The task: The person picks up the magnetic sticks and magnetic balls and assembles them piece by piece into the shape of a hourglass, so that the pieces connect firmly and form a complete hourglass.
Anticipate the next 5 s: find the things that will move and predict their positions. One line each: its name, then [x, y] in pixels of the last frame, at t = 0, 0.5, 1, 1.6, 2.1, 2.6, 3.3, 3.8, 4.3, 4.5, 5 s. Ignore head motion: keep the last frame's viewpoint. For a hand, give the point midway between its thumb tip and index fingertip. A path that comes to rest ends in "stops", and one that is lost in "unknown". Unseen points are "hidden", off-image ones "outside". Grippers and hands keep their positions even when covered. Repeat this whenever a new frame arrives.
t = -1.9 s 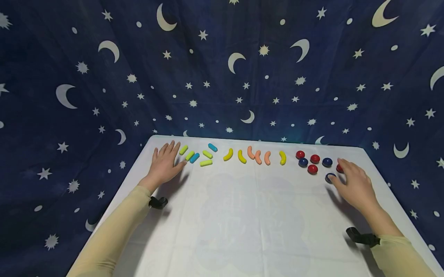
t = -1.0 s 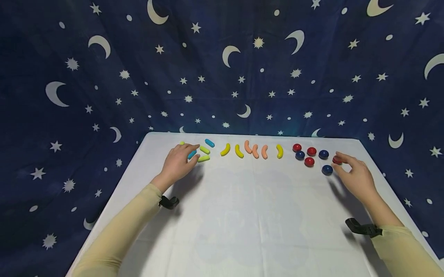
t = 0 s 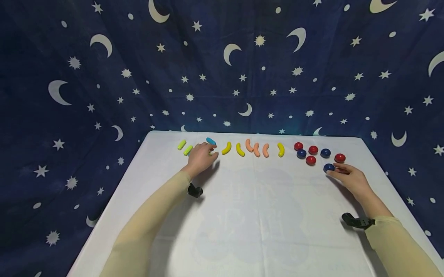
yellow curved magnetic stick: [228, 148] [228, 148] [229, 147] [228, 151] [232, 175] stops
dark blue magnetic ball: [329, 168] [329, 168] [329, 168] [329, 168] [329, 168] [329, 168] [329, 168] [329, 168] [328, 167] [316, 168] [265, 175]
left hand: [218, 150] [228, 149] [230, 149] [230, 152] [231, 177] stops
right hand: [335, 168] [335, 168] [334, 169] [334, 169] [335, 169] [335, 170] [335, 169] [335, 169] [332, 169] [319, 170] [267, 176]

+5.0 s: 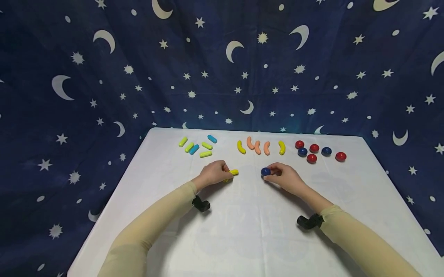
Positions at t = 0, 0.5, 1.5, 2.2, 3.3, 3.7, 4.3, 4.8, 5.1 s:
dark blue magnetic ball: [266, 172] [250, 172] [246, 172] [243, 172] [242, 172] [240, 172] stops
right hand: [268, 174] [253, 174] [248, 174] [245, 174] [245, 174] [242, 172] stops

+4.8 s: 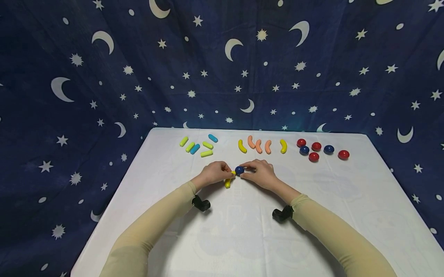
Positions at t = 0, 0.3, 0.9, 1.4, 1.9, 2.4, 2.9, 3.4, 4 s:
yellow curved magnetic stick: [284, 146] [284, 146] [284, 146] [284, 146] [284, 146] [284, 146] [283, 146] [282, 149] [277, 163]
right hand: [242, 172] [242, 172] [249, 170] [259, 169] [276, 156] [287, 144] [288, 145] [287, 150] [279, 164]

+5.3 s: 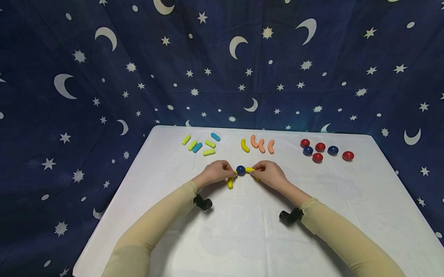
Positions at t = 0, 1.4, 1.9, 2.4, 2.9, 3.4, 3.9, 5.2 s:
yellow curved magnetic stick: [231, 181] [240, 198] [240, 198] stops
yellow curved magnetic stick: [254, 172] [239, 171] stops
dark blue magnetic ball: [241, 170] [232, 184] stops
dark blue magnetic ball: [307, 151] [307, 151] [307, 151] [307, 151] [307, 151] [308, 151] [299, 152] [250, 172]
right hand: [254, 172] [242, 171] [264, 160] [296, 150] [314, 148] [313, 150] [302, 152] [252, 172]

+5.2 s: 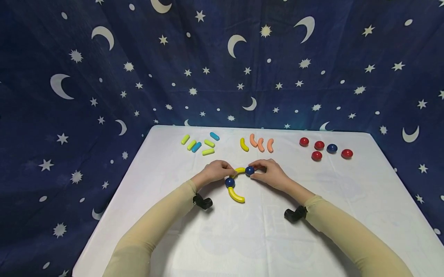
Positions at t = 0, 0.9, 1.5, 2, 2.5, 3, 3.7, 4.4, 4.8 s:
yellow curved magnetic stick: [236, 197] [239, 201] [249, 200] stops
yellow curved magnetic stick: [237, 172] [234, 176] [233, 181] stops
yellow curved magnetic stick: [243, 145] [243, 145] [243, 145] [243, 145] [243, 145] [242, 145] [252, 163] [264, 173] [266, 173]
dark blue magnetic ball: [230, 182] [230, 189] [236, 193] stops
right hand: [251, 171] [247, 172] [244, 169] [251, 150] [249, 149] [248, 151] [260, 168] [265, 175] [265, 171]

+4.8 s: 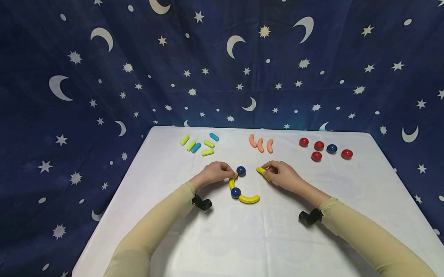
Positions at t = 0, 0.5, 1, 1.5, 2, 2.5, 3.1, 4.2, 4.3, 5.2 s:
yellow curved magnetic stick: [249, 200] [249, 200] [249, 200] [249, 200] [250, 199] [249, 200] [258, 202] [262, 198] stops
yellow curved magnetic stick: [232, 182] [232, 182] [232, 181] [232, 181] [232, 181] [231, 182] [232, 192] [235, 200] stops
yellow curved magnetic stick: [265, 174] [268, 168] [266, 168] [255, 171] [254, 170] [254, 170] [247, 172] [239, 174] stops
dark blue magnetic ball: [235, 193] [235, 192] [235, 193] [235, 192] [236, 193] [235, 193] [243, 202] [250, 204] stops
dark blue magnetic ball: [241, 171] [241, 171] [241, 171] [241, 171] [240, 170] [240, 171] [234, 179] [230, 186] stops
right hand: [265, 172] [271, 167] [268, 169] [257, 173] [255, 171] [255, 172] [247, 173] [245, 172] [249, 169] [337, 142]

